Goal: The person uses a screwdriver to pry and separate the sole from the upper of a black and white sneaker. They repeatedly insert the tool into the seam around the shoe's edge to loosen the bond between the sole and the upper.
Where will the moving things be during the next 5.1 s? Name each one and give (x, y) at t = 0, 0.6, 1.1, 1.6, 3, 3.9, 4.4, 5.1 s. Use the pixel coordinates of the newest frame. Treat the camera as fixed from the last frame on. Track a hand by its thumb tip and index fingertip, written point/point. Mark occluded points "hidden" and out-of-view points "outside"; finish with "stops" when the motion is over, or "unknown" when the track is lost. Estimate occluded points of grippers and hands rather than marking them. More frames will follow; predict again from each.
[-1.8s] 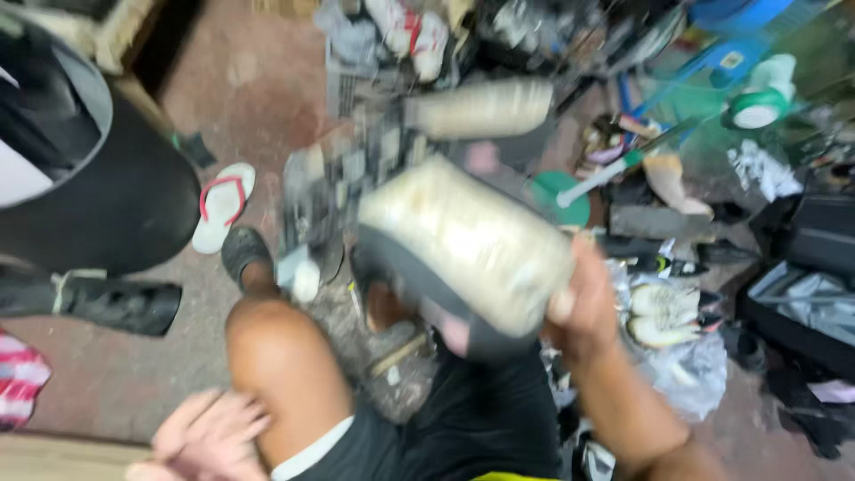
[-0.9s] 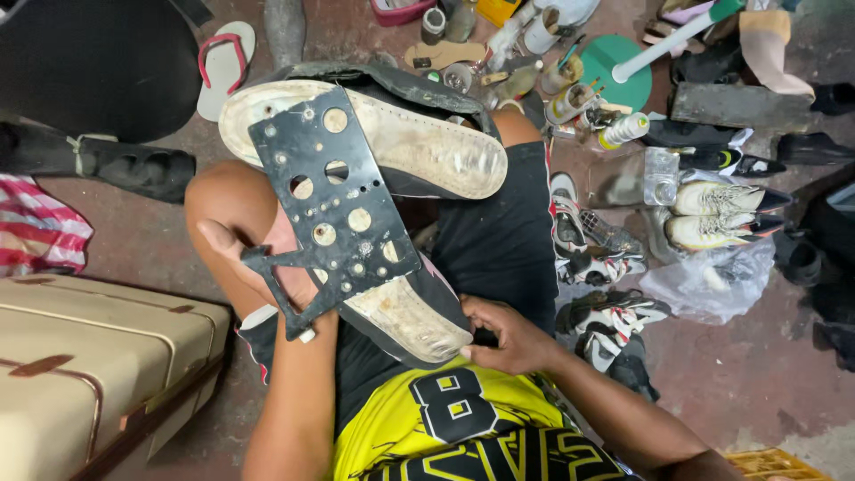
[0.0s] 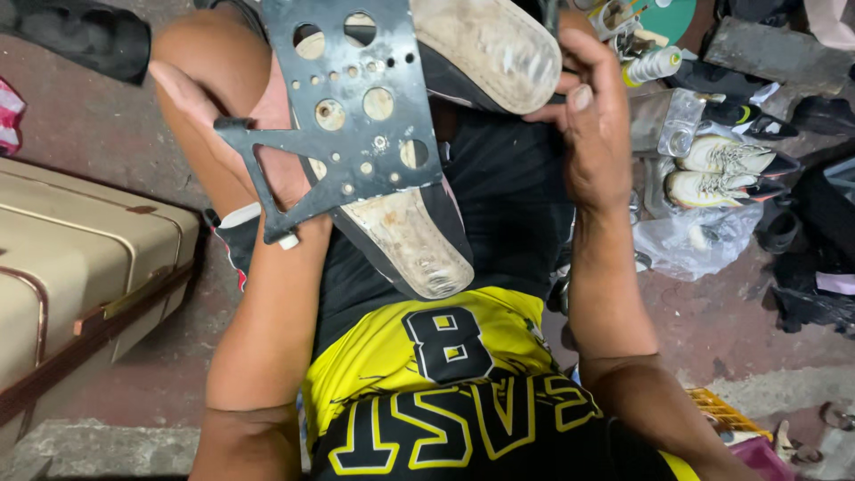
pair of black and white sneakers joined by a metal plate: (394, 94) (352, 85) (446, 153) (478, 158) (475, 189) (480, 162) (493, 161) (509, 176)
left hand: (156, 61)/(298, 18) (120, 99)/(268, 18) (232, 61)/(373, 56) (448, 110)/(411, 100) (551, 125)/(509, 108) (463, 195)/(475, 130) (456, 174)/(466, 126) (491, 219)/(528, 153)
right hand: (582, 93)/(570, 46) (574, 82)/(562, 5) (573, 153)/(527, 25) (549, 179)/(539, 99) (574, 120)/(596, 91) (560, 112)/(579, 82) (576, 132)/(609, 65) (551, 230)/(546, 139)

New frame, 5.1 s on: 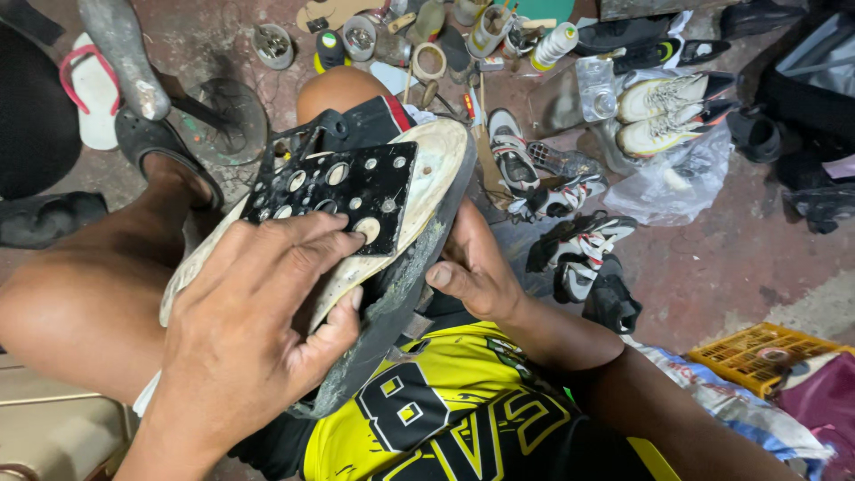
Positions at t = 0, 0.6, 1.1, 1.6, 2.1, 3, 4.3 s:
pair of black and white sneakers joined by a metal plate: (367, 247) (358, 239) (289, 222) (176, 235) (150, 204) (115, 179) (284, 272)
screwdriver with yellow and black handle: hidden hidden (417, 184) (417, 184) (417, 184) (491, 215) (467, 261)
left hand: (348, 305)/(344, 241) (333, 307)/(310, 194) (257, 279)/(226, 163) (279, 275)/(263, 219) (256, 277)/(247, 230) (174, 320)/(179, 196) (290, 313)/(287, 230)
right hand: (435, 273)/(418, 178) (458, 262)/(408, 220) (410, 356)/(359, 257) (435, 154)/(434, 153) (423, 187)/(433, 180) (499, 230)/(485, 212) (519, 277)/(487, 255)

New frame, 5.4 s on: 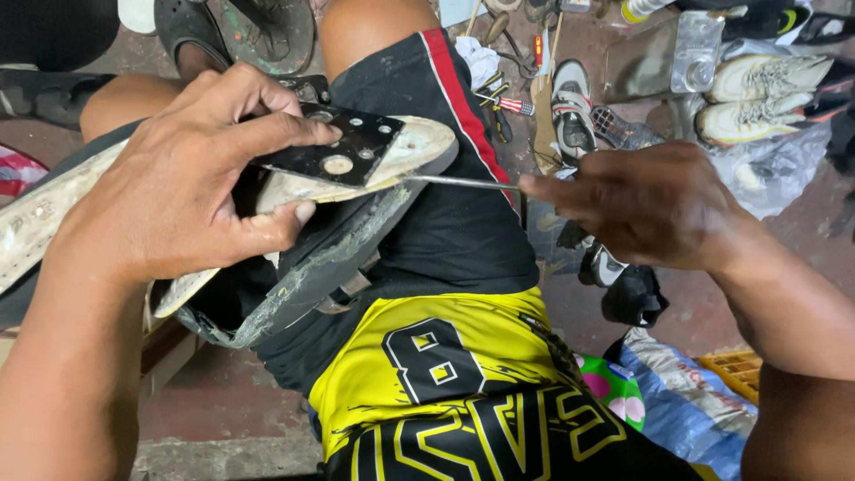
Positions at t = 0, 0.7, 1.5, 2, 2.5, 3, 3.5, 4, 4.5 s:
pair of black and white sneakers joined by a metal plate: (294, 214) (292, 213) (291, 209) (266, 191) (279, 183) (287, 184) (298, 178) stops
screwdriver with yellow and black handle: (508, 187) (519, 202) (504, 202) (503, 210) (497, 215) (552, 202) (416, 190) (389, 178) (372, 202)
left hand: (291, 224)/(314, 142) (301, 227)/(318, 142) (300, 219)/(319, 135) (350, 266)/(319, 239) (334, 257)/(320, 239) (343, 267)/(328, 247) (343, 272)/(331, 263) (374, 281)/(342, 246) (369, 245)/(338, 240)
right hand: (573, 213)/(537, 189) (586, 224)/(554, 190) (556, 221)/(508, 199) (555, 228)/(514, 203) (545, 237)/(504, 212) (631, 225)/(590, 190) (450, 236)/(459, 196) (427, 217)/(444, 189) (425, 234)/(440, 204)

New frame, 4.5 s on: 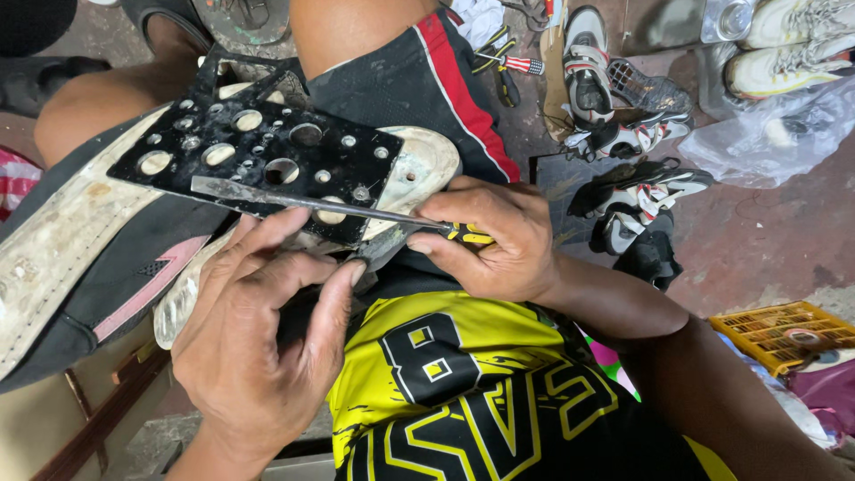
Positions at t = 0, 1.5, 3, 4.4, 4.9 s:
pair of black and white sneakers joined by a metal plate: (267, 194) (249, 195) (243, 199) (238, 205) (230, 195)
screwdriver with yellow and black handle: (354, 211) (502, 250) (495, 249) (495, 250) (475, 231)
left hand: (351, 261)/(313, 262) (341, 262)/(325, 256) (339, 248)/(321, 247) (330, 257)/(302, 265) (321, 247)/(291, 262)
right hand: (415, 238)/(430, 207) (582, 266)/(540, 245) (623, 278)/(532, 249) (620, 293)/(534, 247) (578, 266)/(511, 235)

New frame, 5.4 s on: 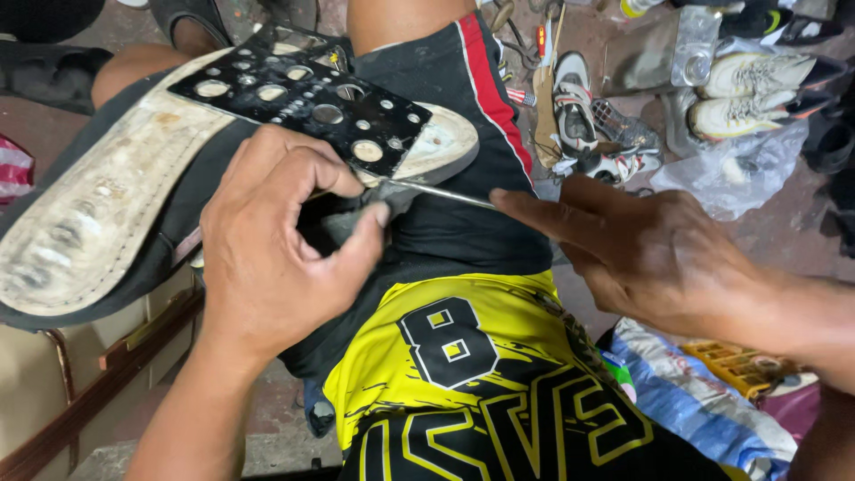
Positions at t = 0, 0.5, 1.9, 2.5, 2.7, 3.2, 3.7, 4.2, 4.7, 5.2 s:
pair of black and white sneakers joined by a metal plate: (274, 147) (310, 179) (357, 182) (427, 143) (425, 145) (401, 174) (428, 159) (414, 139) (403, 133) (406, 131)
screwdriver with yellow and black handle: (481, 203) (494, 196) (554, 152) (577, 136) (590, 135) (560, 165) (585, 171) (563, 151) (616, 116) outside
left hand: (372, 210)/(344, 191) (298, 217)/(288, 52) (316, 151)/(315, 47) (380, 181)/(316, 73) (396, 199)/(324, 74) (415, 74)/(381, 44) (446, 45)/(376, 76) (423, 59)/(355, 47) (373, 32)/(340, 43) (386, 25)/(349, 36)
right hand: (575, 253)/(505, 194) (594, 243)/(520, 196) (675, 216)/(590, 157) (697, 175)/(599, 144) (685, 178)/(607, 143) (653, 210)/(574, 164) (649, 212)/(599, 160) (631, 208)/(584, 141) (634, 181)/(625, 106) (492, 115)/(497, 109)

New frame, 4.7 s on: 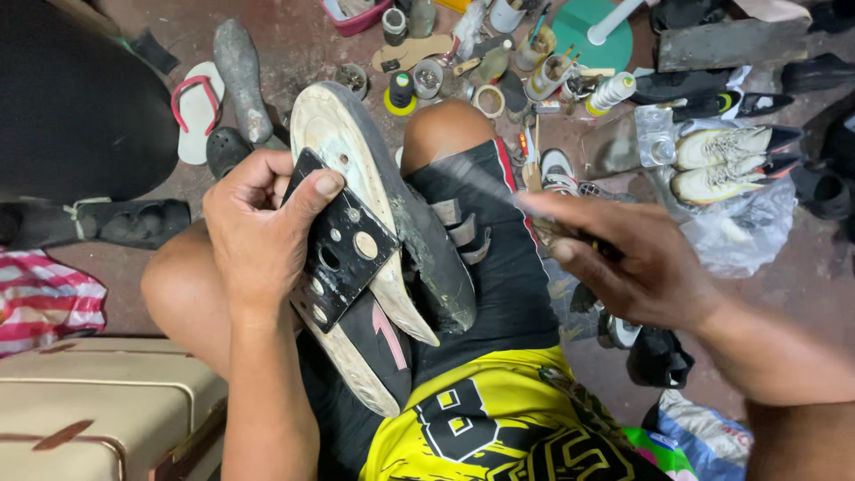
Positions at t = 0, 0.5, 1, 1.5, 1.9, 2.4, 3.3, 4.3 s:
pair of black and white sneakers joined by a metal plate: (367, 240) (371, 239) (389, 241) (389, 241) (389, 242) (390, 246) (392, 246) (320, 228)
screwdriver with yellow and black handle: (521, 207) (429, 136) (493, 197) (498, 218) (501, 213) (497, 210) (498, 214) (483, 170)
left hand: (334, 178)/(314, 187) (344, 172)/(321, 181) (369, 160)/(339, 172) (366, 160)/(342, 176) (371, 161)/(348, 174) (378, 163)/(358, 176) (392, 170)/(338, 190) (152, 107)/(206, 146)
right hand: (549, 253)/(524, 200) (428, 220)/(432, 215) (535, 227)/(509, 185) (551, 250)/(519, 209) (560, 246)/(519, 202) (551, 244)/(508, 200) (543, 243)/(493, 197) (461, 249)/(470, 212)

